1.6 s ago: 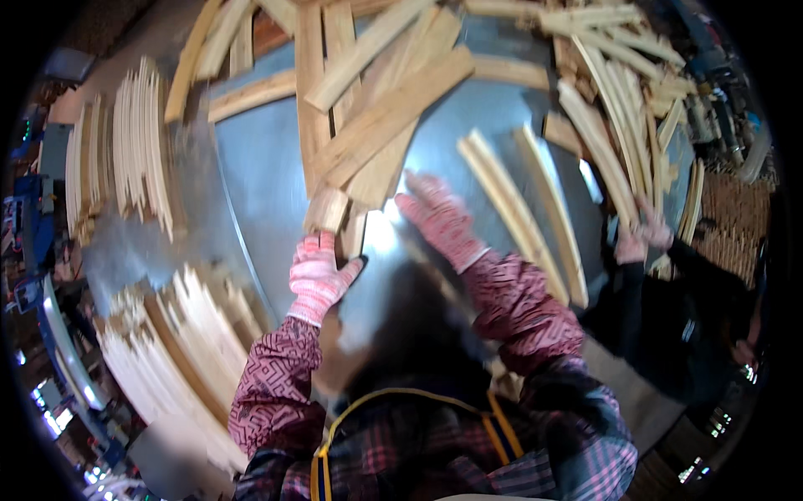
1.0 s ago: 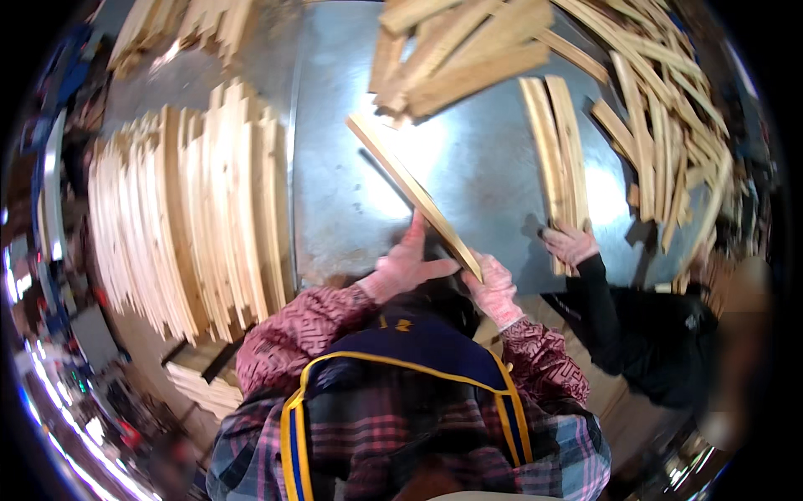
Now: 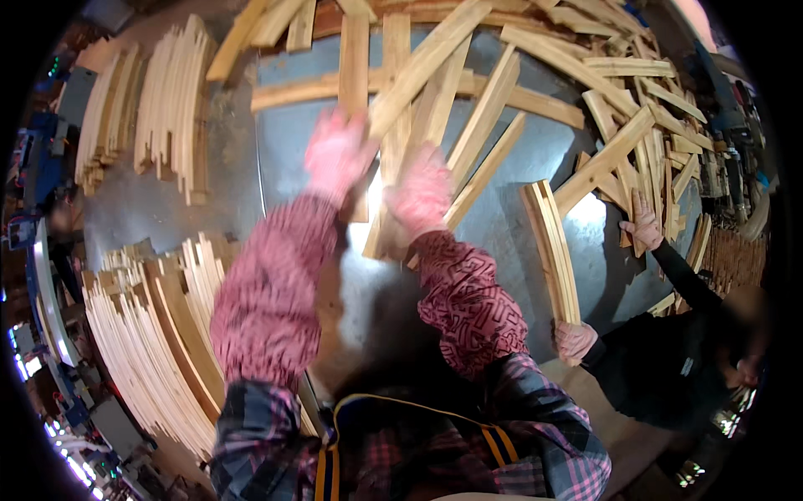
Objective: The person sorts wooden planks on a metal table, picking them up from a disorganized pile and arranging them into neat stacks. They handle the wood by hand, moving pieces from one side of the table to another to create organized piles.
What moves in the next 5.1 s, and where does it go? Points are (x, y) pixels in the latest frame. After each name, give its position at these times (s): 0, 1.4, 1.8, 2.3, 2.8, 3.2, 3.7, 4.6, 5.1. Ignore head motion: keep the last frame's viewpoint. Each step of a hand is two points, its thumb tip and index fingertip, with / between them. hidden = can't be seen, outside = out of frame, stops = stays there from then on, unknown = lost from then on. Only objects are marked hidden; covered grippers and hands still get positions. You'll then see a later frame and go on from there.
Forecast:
pale curved wooden plank: (424, 69) (330, 204) (325, 234) (308, 230) (308, 230) (308, 230) (308, 230) hidden hidden
long tan wooden plank: (354, 94) (406, 200) (337, 224) (331, 216) (326, 225) (326, 225) hidden hidden hidden
long knotty wooden plank: (326, 88) (326, 88) (326, 88) (385, 76) (410, 143) hidden hidden hidden hidden
wide tan wooden plank: hidden hidden (414, 159) (414, 159) (414, 159) (370, 250) (206, 399) (177, 352) (176, 353)
light wooden plank: (483, 115) (483, 115) (483, 115) (483, 115) (482, 124) (488, 128) (358, 220) (355, 247) hidden
wide light wooden plank: (483, 173) (483, 173) (483, 173) (483, 173) (483, 173) (483, 173) (483, 173) (399, 263) (356, 270)
left hand: (368, 145)/(351, 114) (337, 274)/(343, 249) (351, 324)/(317, 291) (344, 274)/(312, 235) (409, 237)/(407, 211) (370, 269)/(374, 230) (128, 413)/(145, 323) (192, 328)/(172, 317) (201, 333)/(167, 312)
right hand: (393, 184)/(428, 145) (388, 230)/(385, 216) (380, 178)/(418, 145) (428, 93)/(419, 65) (467, 145)/(509, 122) (473, 157)/(499, 147) (346, 305)/(372, 270) (393, 304)/(406, 282) (352, 298)/(387, 252)

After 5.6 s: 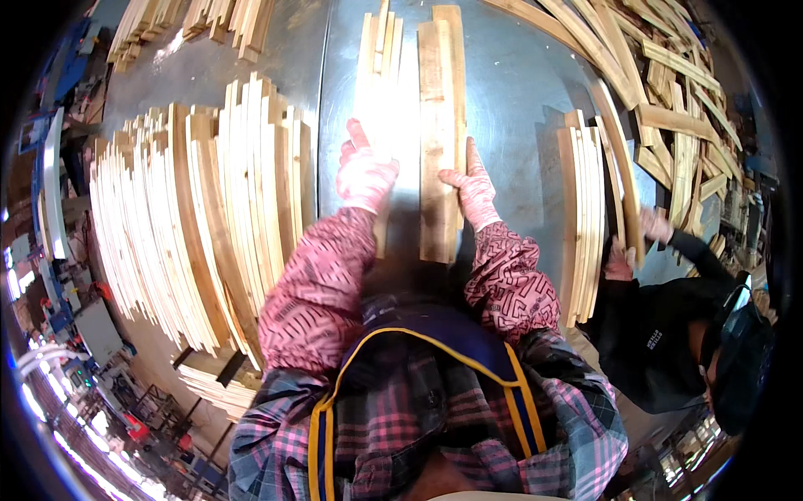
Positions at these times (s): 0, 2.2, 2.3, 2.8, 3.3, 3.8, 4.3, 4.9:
bundle of pale wooden planks: (379, 119) (366, 197) (328, 202) (346, 144) stops
long pale wooden plank: hidden (551, 86) (551, 86) (543, 37) (522, 33) outside outside outside
smooth curved wooden plank: hidden (582, 47) (582, 47) (582, 47) (592, 53) (603, 61) (583, 73) (590, 75)
reddish tan wooden plank: hidden hidden hidden (555, 37) (555, 37) (555, 37) (555, 37) (474, 60)
left hand: (398, 162)/(348, 124) (376, 251)/(325, 215) (353, 270)/(302, 241) (463, 158)/(437, 113) (512, 109)/(508, 101) (284, 17)/outside outside (451, 97)/(452, 107)
right hand: (444, 171)/(469, 141) (468, 228)/(463, 216) (499, 200)/(503, 182) (530, 89)/(553, 69) (550, 53)/(596, 61) (573, 80)/(596, 70) (604, 82)/(569, 63) (594, 85)/(585, 83)

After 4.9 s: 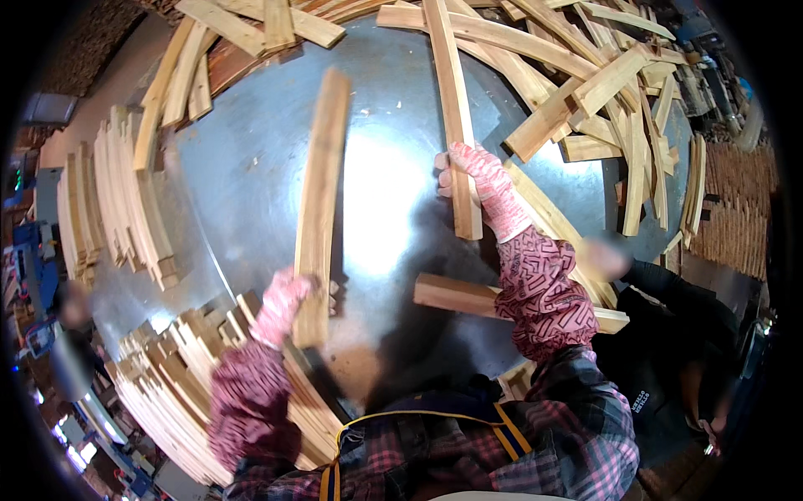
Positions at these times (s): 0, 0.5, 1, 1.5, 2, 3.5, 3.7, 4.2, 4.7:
smooth curved wooden plank: (453, 113) (326, 202) (135, 169) (111, 185) (129, 185) (137, 202) stops
reddish tan wooden plank: (320, 207) (284, 262) (284, 262) (284, 262) (284, 262) (284, 262) (284, 262) (292, 257) (281, 238)
short pale wooden plank: (611, 79) (611, 79) (592, 96) hidden hidden hidden hidden hidden hidden
wide curved wooden plank: (489, 34) (489, 34) (489, 34) (450, 18) (439, 114) (304, 237) (304, 237) hidden hidden
pale tan wooden plank: hidden hidden hidden hidden hidden (374, 203) (347, 226) (323, 255) (316, 259)
brownish wooden plank: hidden hidden hidden hidden hidden (489, 248) (487, 288) (349, 218) (335, 222)
left hand: (314, 281)/(326, 279) (343, 230)/(334, 223) (148, 227)/(148, 216) (135, 224)/(125, 227) (175, 198)/(151, 182) (411, 245)/(420, 233) (368, 282)/(330, 257) (316, 283)/(301, 283) (309, 273)/(290, 270)
right hand: (453, 145)/(448, 136) (393, 270)/(406, 208) (565, 125)/(584, 115) (557, 63)/(556, 32) (499, 135)/(487, 128) (475, 276)/(458, 260) (462, 332)/(455, 317) (357, 263)/(371, 253) (343, 258)/(356, 249)

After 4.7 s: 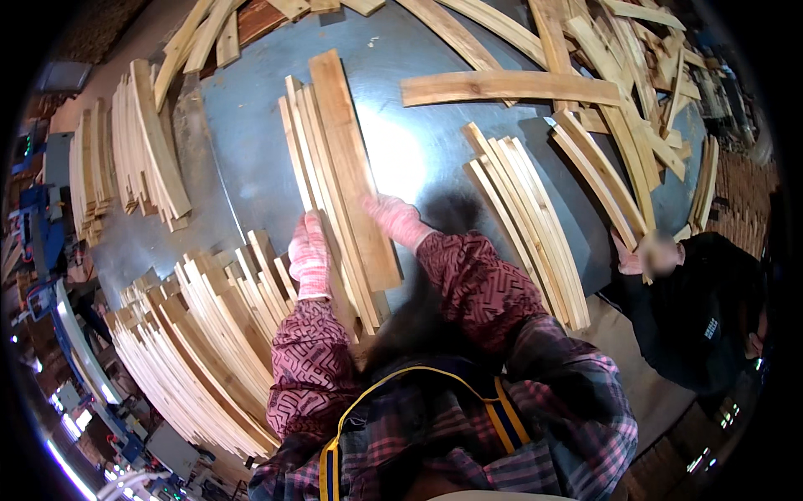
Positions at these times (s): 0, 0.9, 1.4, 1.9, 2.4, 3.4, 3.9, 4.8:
brownish wooden plank: (353, 169) (328, 176) (324, 172) (324, 172) hidden hidden hidden hidden
arched tan wooden plank: (514, 85) (407, 2) outside (250, 3) (250, 3) hidden hidden hidden
golden wooden plank: (555, 48) (555, 48) (555, 48) (527, 22) (504, 29) (373, 225) (420, 295) (448, 286)
bundle of curved wooden planks: hidden (307, 167) (303, 166) (303, 166) (309, 166) (344, 236) (392, 332) (380, 312)
left hand: (324, 212)/(304, 211) (346, 227)/(295, 195) (342, 227)/(293, 193) (341, 229)/(292, 197) (346, 220)/(298, 195) (381, 277)/(316, 244) (367, 345)/(378, 320) (381, 352)/(373, 334)
right hand: (358, 203)/(370, 199) (451, 62)/(465, 27) outside (518, 37)/(543, 15) (510, 69)/(527, 27) (362, 254)/(386, 203) (426, 293)/(413, 285) (463, 303)/(443, 314)

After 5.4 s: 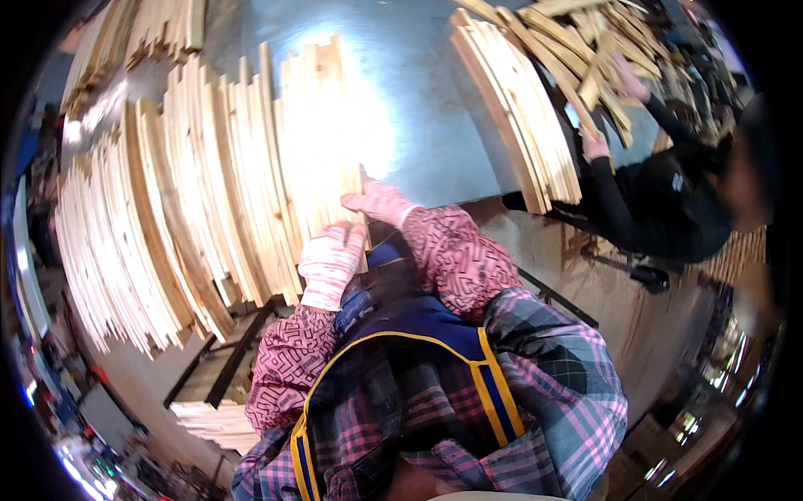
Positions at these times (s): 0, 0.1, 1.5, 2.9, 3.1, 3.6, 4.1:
bundle of curved wooden planks: (324, 150) (327, 148) (272, 156) (272, 156) (272, 156) hidden hidden
thick bundle of pale curved planks: (521, 113) (521, 113) (383, 114) (306, 160) stops
brown-faced wooden planks: (166, 219) (166, 219) (166, 219) (190, 212) (188, 220) (160, 282) (181, 433)
pair of pale curved planks: hidden hidden (515, 73) (515, 73) (508, 64) (341, 148) (341, 148)
left hand: (360, 229)/(346, 227) (360, 209)/(338, 194) (353, 180)/(330, 147) (210, 243)/(165, 215) (207, 236)/(169, 224) (141, 252)/(111, 271) (185, 430)/(174, 425)
right hand: (343, 200)/(360, 162) (344, 198)/(366, 160) (404, 114)/(393, 102) (461, 133)/(481, 109) (495, 101)/(510, 81) (417, 159)/(413, 146) (375, 177)/(388, 160)

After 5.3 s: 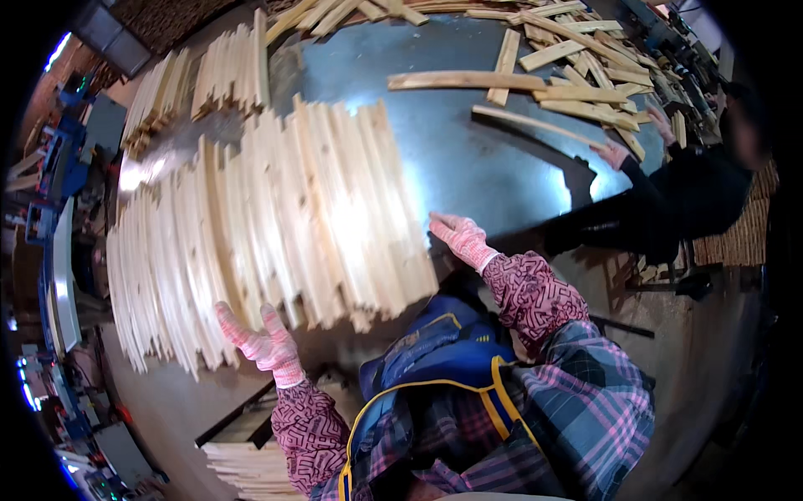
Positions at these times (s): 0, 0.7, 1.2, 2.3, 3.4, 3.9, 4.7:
curved tan wooden plank: (467, 80) (454, 66) (430, 82) (438, 88) (422, 91) (428, 62) (420, 55)
flat tan wooden plank: (504, 66) (504, 66) (498, 66) outside stops
curved light wooden plank: hidden hidden hidden hidden (528, 35) (427, 28) (429, 60)
broad pale wooden plank: hidden hidden hidden hidden hidden (547, 23) (471, 66)
left hand: (264, 307)/(218, 307) (449, 150)/(431, 139) (441, 133)/(439, 130) (436, 142)/(419, 124) (424, 146)/(418, 136) (449, 85)/(431, 80) (472, 92)/(462, 93)
right hand: (430, 226)/(435, 215) (489, 87)/(489, 84) (476, 93)/(504, 85) (434, 13)/(449, 15) (542, 71)/(556, 60) (432, 48)/(434, 44) (562, 90)/(575, 97)

